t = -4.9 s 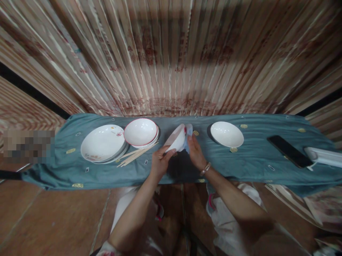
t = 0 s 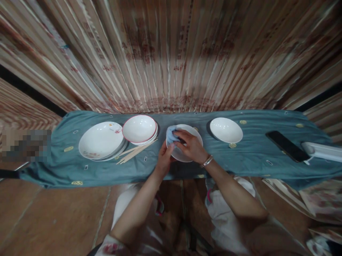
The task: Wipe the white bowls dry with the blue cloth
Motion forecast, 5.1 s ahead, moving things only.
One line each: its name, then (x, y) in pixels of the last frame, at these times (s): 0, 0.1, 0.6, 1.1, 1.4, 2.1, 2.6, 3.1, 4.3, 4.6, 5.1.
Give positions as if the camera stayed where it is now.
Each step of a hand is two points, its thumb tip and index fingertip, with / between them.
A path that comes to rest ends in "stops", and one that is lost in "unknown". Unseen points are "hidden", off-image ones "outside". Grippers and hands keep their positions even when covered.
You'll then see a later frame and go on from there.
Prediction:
white bowl with red flowers: (185, 143) (183, 143) (178, 141) (183, 144) (183, 144) (180, 143) (182, 143) (176, 139) (182, 143) (178, 141) (177, 140)
blue cloth: (172, 136) (170, 140) (180, 144) (180, 133) (171, 140) (178, 142) (173, 138) (175, 154) (169, 140) (175, 153) (179, 149)
left hand: (174, 143)/(173, 137) (173, 143)/(173, 137) (170, 142)/(167, 134) (174, 144)/(173, 137) (173, 144)/(173, 138) (173, 144)/(171, 135) (173, 144)/(172, 136) (166, 142)/(166, 135) (170, 143)/(171, 138) (166, 142)/(168, 139) (162, 138)/(170, 137)
right hand: (175, 142)/(171, 135) (173, 146)/(168, 142) (184, 147)/(181, 147) (183, 137)/(180, 130) (174, 147)/(168, 141) (184, 144)/(181, 145) (177, 144)/(171, 136) (175, 161)/(174, 157) (173, 150)/(166, 142) (172, 165)/(172, 157) (181, 156)/(177, 154)

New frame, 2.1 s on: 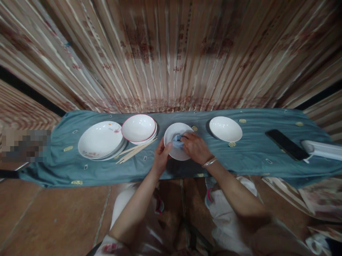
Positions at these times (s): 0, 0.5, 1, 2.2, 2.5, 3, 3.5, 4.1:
white bowl with red flowers: (180, 142) (182, 142) (175, 138) (181, 142) (178, 140) (177, 139) (181, 146) (183, 152)
blue cloth: (178, 142) (172, 137) (175, 153) (169, 140) (175, 152) (179, 148) (188, 143) (191, 140)
left hand: (172, 143)/(171, 134) (172, 143)/(172, 135) (165, 141)/(165, 134) (169, 142)/(171, 137) (165, 141)/(168, 138) (161, 137)/(169, 136) (178, 150)/(172, 134) (179, 151)/(177, 154)
right hand: (184, 143)/(180, 144) (176, 143)/(170, 135) (174, 160)/(173, 156) (172, 149)/(166, 141) (172, 164)/(172, 156) (181, 155)/(177, 153) (185, 154)/(185, 154) (189, 151)/(188, 147)

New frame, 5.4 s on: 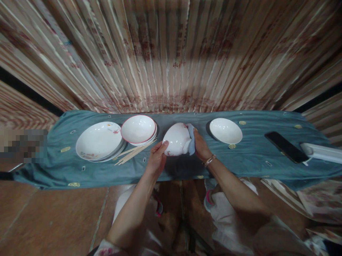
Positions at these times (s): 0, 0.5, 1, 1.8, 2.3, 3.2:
white bowl with red flowers: (177, 139) (177, 139) (172, 144) (165, 143) (165, 141) (170, 142)
blue cloth: hidden (191, 140) (186, 142) (177, 136) (177, 142) (177, 147)
left hand: (170, 141)/(170, 141) (170, 144)/(169, 142) (165, 138)/(170, 137) (158, 134)/(162, 132) (158, 134)/(162, 131) (167, 136)/(170, 135)

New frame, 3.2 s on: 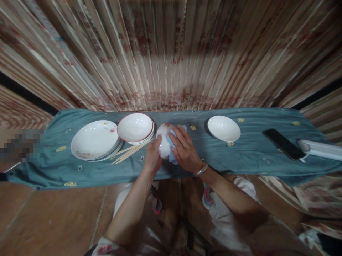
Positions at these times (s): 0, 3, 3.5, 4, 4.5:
white bowl with red flowers: (167, 141) (168, 137) (169, 135) (166, 134) (171, 139)
blue cloth: (174, 145) (182, 148) (183, 146) (185, 144) (181, 134)
left hand: (163, 135)/(167, 133) (171, 143)/(172, 147) (174, 145)/(174, 150) (168, 141)/(169, 145) (172, 140)/(173, 139)
right hand: (173, 148)/(168, 134) (168, 145)/(163, 145) unknown

